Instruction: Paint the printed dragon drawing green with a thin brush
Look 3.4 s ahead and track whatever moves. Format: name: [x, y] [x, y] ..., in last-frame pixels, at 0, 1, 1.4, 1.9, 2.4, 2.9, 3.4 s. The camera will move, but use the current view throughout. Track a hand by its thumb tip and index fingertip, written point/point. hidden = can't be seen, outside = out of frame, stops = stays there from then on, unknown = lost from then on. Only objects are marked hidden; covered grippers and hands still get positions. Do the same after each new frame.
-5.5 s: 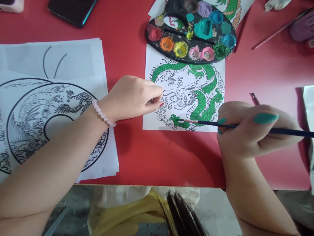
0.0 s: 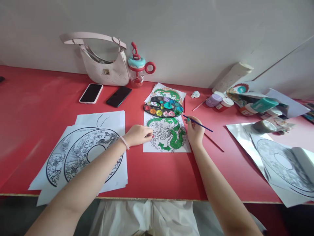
left hand: [150, 135]/[147, 138] [151, 135]/[147, 138] [151, 135]/[148, 137] [151, 135]/[148, 138] [151, 135]/[148, 138] [148, 125]/[150, 120] [150, 123]/[151, 120]
right hand: [189, 120]/[187, 117] [186, 120]/[183, 118] [188, 120]/[186, 117] [187, 121]/[185, 118] [188, 120]/[186, 118] [192, 119]/[191, 118] [194, 118]/[196, 120]

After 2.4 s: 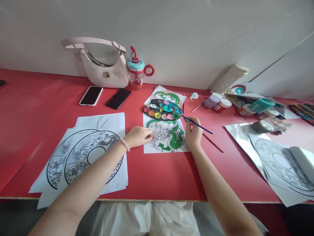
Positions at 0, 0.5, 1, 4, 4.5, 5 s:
partly painted green dragon drawing: [166, 134] [166, 133] [166, 134] [162, 128] stops
left hand: [151, 137]/[148, 139] [148, 126]/[150, 122] [150, 124]/[151, 122] [150, 155]/[159, 149] stops
right hand: [187, 121]/[185, 119] [191, 120]/[190, 119] [193, 119]/[194, 121] unknown

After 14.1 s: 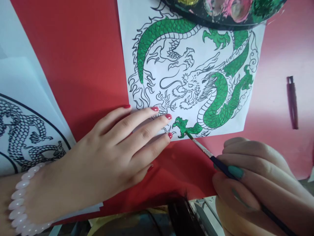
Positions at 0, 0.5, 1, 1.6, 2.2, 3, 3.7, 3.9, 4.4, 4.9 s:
thin blue paintbrush: hidden hidden hidden hidden hidden [296, 166] [302, 164] outside hidden hidden
partly painted green dragon drawing: [189, 71] [192, 68] [197, 74] [201, 79] hidden [204, 99] [216, 97] [219, 97] [232, 105] [208, 94]
left hand: [149, 155]/[170, 140] [149, 154]/[169, 137] [147, 160]/[168, 139] [149, 165]/[169, 142] [126, 117]/[153, 98] [161, 49]/[177, 28] [189, 30]/[218, 1] [173, 6]/outside [158, 97]/[162, 3] [154, 95]/[164, 5]

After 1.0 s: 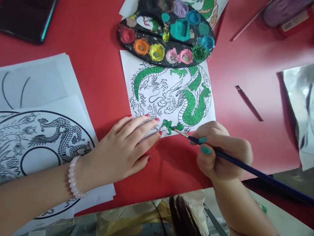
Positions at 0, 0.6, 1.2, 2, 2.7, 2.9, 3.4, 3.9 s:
thin blue paintbrush: [243, 166] [283, 196] [242, 185] [232, 138] [238, 137] [251, 138] [288, 152] outside
partly painted green dragon drawing: [169, 93] [171, 96] [176, 112] [174, 106] [181, 104] [182, 104] [185, 107] [179, 103]
left hand: [146, 152]/[159, 135] [148, 155]/[159, 136] [130, 119]/[143, 108] [146, 83]/[154, 72] [159, 74]/[171, 60] [149, 67]/[157, 60] [148, 108]/[144, 65] [146, 107]/[145, 66]
right hand: [196, 144]/[197, 150] [200, 147]/[199, 150] [225, 144]/[224, 135] [231, 133]/[227, 128] [240, 130]/[228, 118] [256, 127]/[237, 117] [291, 132]/[242, 121] [302, 11]/[277, 30]

